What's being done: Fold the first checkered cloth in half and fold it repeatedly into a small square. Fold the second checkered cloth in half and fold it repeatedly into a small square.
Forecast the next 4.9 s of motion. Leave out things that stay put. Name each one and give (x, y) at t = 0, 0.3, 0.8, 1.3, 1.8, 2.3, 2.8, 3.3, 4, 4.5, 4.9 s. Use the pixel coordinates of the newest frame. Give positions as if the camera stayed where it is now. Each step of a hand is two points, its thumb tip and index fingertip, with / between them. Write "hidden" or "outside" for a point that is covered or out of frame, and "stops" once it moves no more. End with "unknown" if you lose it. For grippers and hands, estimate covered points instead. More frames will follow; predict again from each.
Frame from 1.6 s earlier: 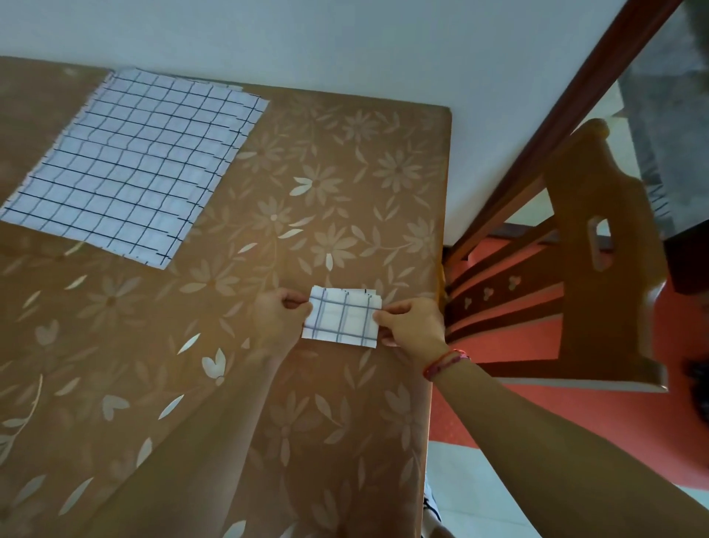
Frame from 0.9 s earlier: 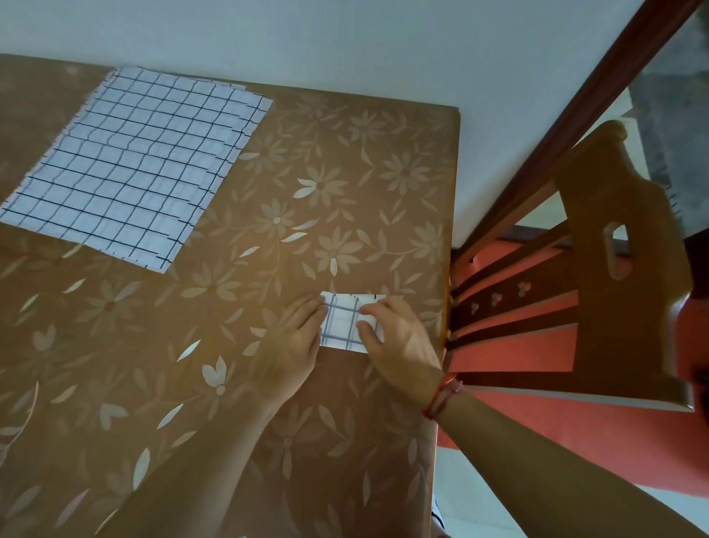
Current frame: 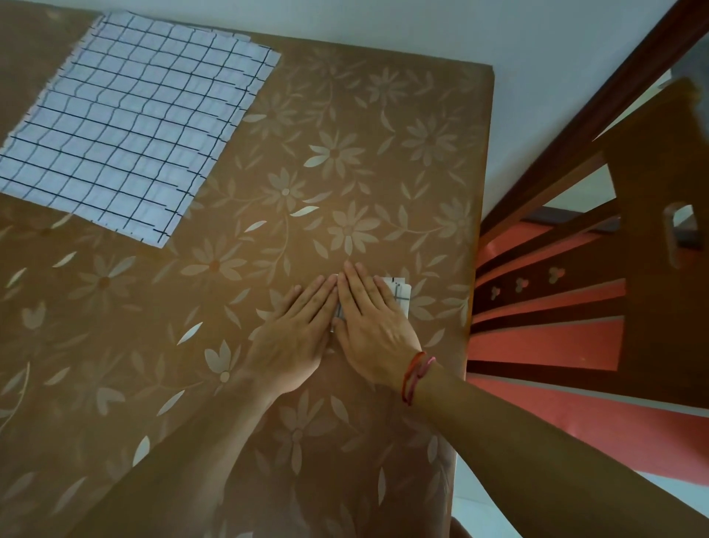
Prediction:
white checkered cloth: (371, 306) (372, 307) (369, 309) (370, 311) (368, 308) (367, 306) (370, 292) stops
left hand: (329, 323)/(335, 285) (332, 324)/(335, 285) (331, 322)/(335, 281) (299, 286)/(313, 277) (314, 302)/(328, 294) (313, 296)/(333, 292) (309, 300)/(327, 294) (186, 346)/(169, 316) (104, 343)/(53, 303) (119, 250)/(94, 232) (140, 242)/(118, 216)
right hand: (339, 313)/(346, 272) (344, 316)/(350, 274) (403, 324)/(400, 284) (423, 294)/(406, 298) (416, 304)/(399, 312) (419, 294)/(395, 298) (422, 294)/(416, 310) (304, 312)/(307, 267) (173, 297)/(166, 243) (165, 237)/(155, 206) (152, 239)/(139, 207)

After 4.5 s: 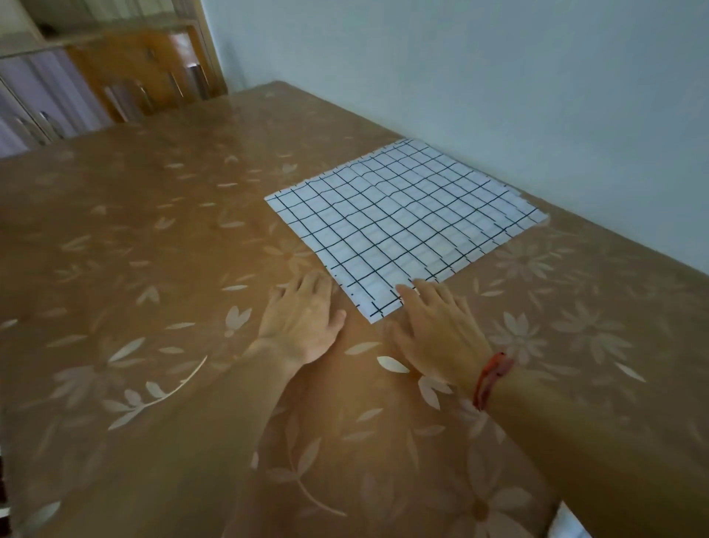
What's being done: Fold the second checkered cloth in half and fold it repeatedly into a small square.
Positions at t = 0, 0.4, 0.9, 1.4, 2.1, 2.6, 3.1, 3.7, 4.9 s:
white checkered cloth: (400, 222) (397, 222) (373, 244) (349, 289) (349, 425) outside outside outside outside
left hand: (343, 306)/(331, 278) (360, 308)/(354, 275) (353, 338)/(350, 321) (358, 421)/(355, 419) outside outside outside outside outside
right hand: (394, 320)/(398, 286) (374, 312)/(377, 278) (373, 361)/(368, 320) (380, 433)/(374, 389) outside outside outside outside outside

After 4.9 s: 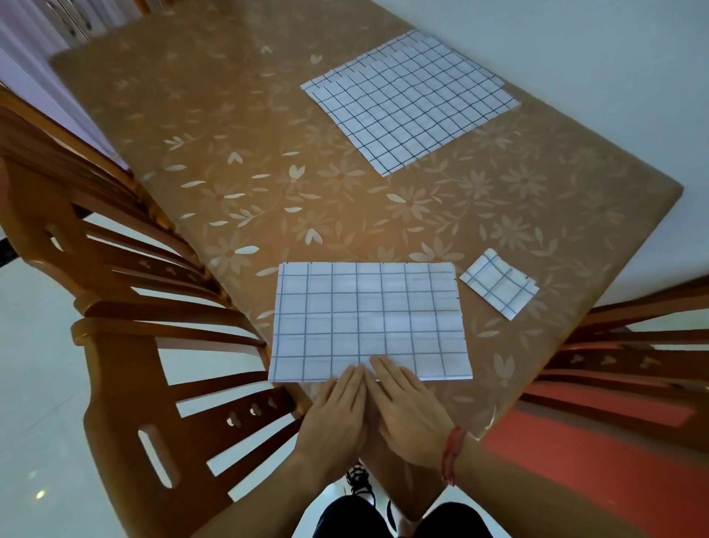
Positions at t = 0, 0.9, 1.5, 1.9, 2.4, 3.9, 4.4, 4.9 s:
white checkered cloth: (370, 322) (371, 323) (369, 321) (371, 322) (372, 320) hidden (380, 313) (377, 301)
left hand: (363, 415)/(361, 378) (320, 412)/(308, 367) (354, 385)/(349, 350) (371, 383)/(365, 349) (369, 383)/(365, 348) unknown
right hand: (380, 410)/(371, 371) (444, 425)/(458, 390) (452, 370)/(461, 348) (462, 313)/(457, 315) (440, 300)/(445, 307) unknown

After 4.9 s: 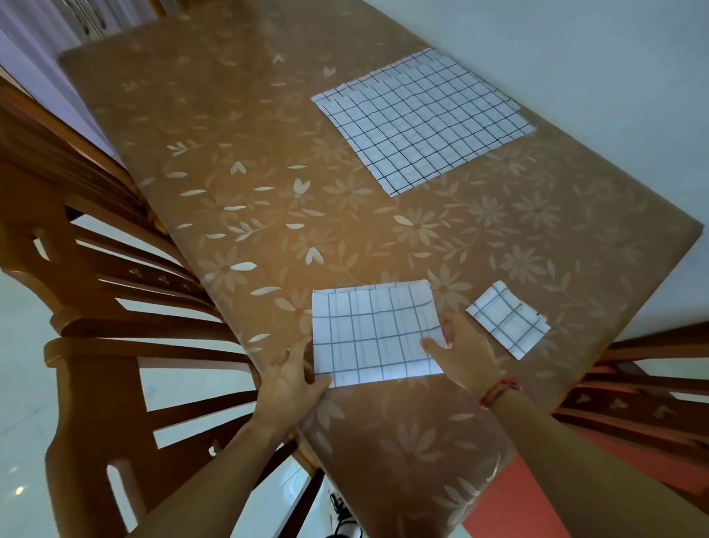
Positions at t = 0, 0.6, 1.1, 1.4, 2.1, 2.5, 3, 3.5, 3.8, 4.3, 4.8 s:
white checkered cloth: (377, 333) (379, 334) (379, 333) (378, 334) (379, 335) (381, 336) (379, 335) (378, 332) (377, 335) (383, 332) (391, 347)
left hand: (331, 373)/(313, 336) (324, 361)/(315, 339) (370, 413)/(368, 382) (357, 416)/(348, 383) (329, 427)/(323, 382) (326, 423)/(319, 390) (337, 394)/(340, 375) (345, 391)/(355, 358) (341, 395)/(354, 355) (348, 391)/(355, 356) (371, 387)/(366, 345)
right hand: (423, 338)/(431, 328) (428, 352)/(432, 317) (377, 409)/(378, 369) (374, 423)/(377, 374) (336, 435)/(335, 383) (402, 426)/(414, 377) (423, 406)/(435, 366) (441, 331)/(434, 328) (426, 313)/(439, 326) (426, 325)/(438, 337) (419, 371)/(422, 364)

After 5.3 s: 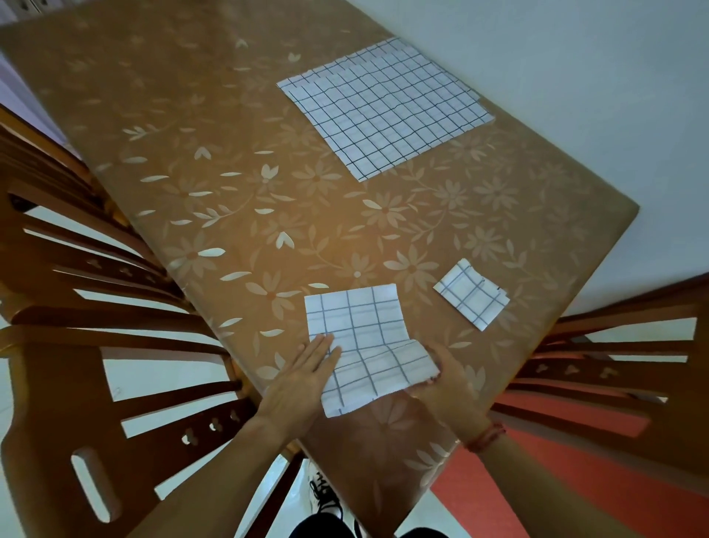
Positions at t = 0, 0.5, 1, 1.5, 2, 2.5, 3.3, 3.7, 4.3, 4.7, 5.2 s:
white checkered cloth: (364, 347) (357, 347) (358, 328) (356, 323) (357, 322) (359, 320) (354, 324) (355, 323) (356, 322) (357, 322) (362, 312)
left hand: (321, 380)/(337, 335) (310, 401)/(320, 372) (312, 354)/(309, 336) (312, 343)/(304, 317) (310, 339)/(307, 310) (316, 337)/(313, 302) (316, 342)/(312, 301) (316, 338)/(314, 297) (317, 339)/(313, 297) (318, 339)/(312, 293) (337, 356)/(341, 315)
right hand: (403, 382)/(408, 347) (398, 369)/(399, 362) (394, 329)/(393, 321) (391, 315)/(397, 318) (393, 311)/(403, 310) (315, 338)/(319, 300) (379, 337)/(394, 298) (378, 332)/(386, 292) (376, 309)/(374, 297) (375, 292)/(373, 295) (387, 318)/(390, 317)

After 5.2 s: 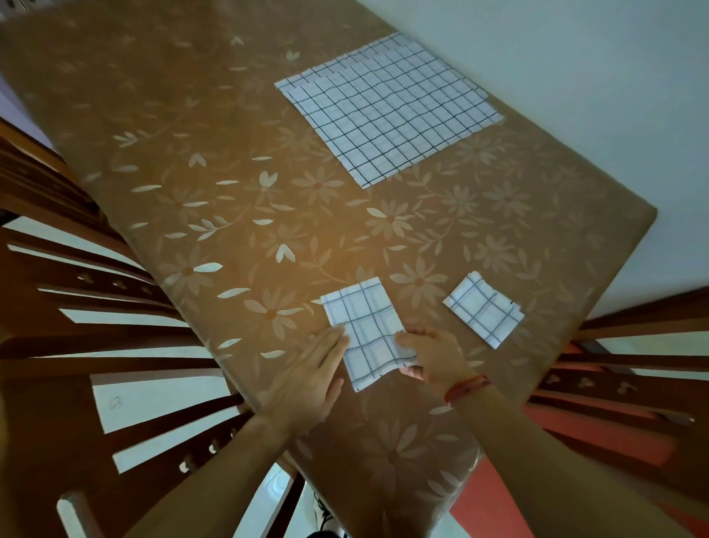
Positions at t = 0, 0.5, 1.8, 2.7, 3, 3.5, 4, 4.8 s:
white checkered cloth: (368, 332) (368, 353) (363, 339) (364, 336) (364, 334) (364, 330) (355, 335) (362, 336)
left hand: (342, 380)/(345, 336) (334, 398)/(338, 376) (334, 357)/(329, 336) (332, 348)/(335, 325) (334, 349)/(333, 320) (334, 351)/(330, 316) (332, 351)/(330, 315) (335, 338)/(344, 297)
right hand: (394, 338)/(398, 337) (398, 369)/(395, 369) (389, 342)/(409, 355) (384, 325)/(399, 330) (383, 319)/(400, 309) (339, 341)/(336, 308) (377, 342)/(381, 307) (378, 339)/(380, 300)

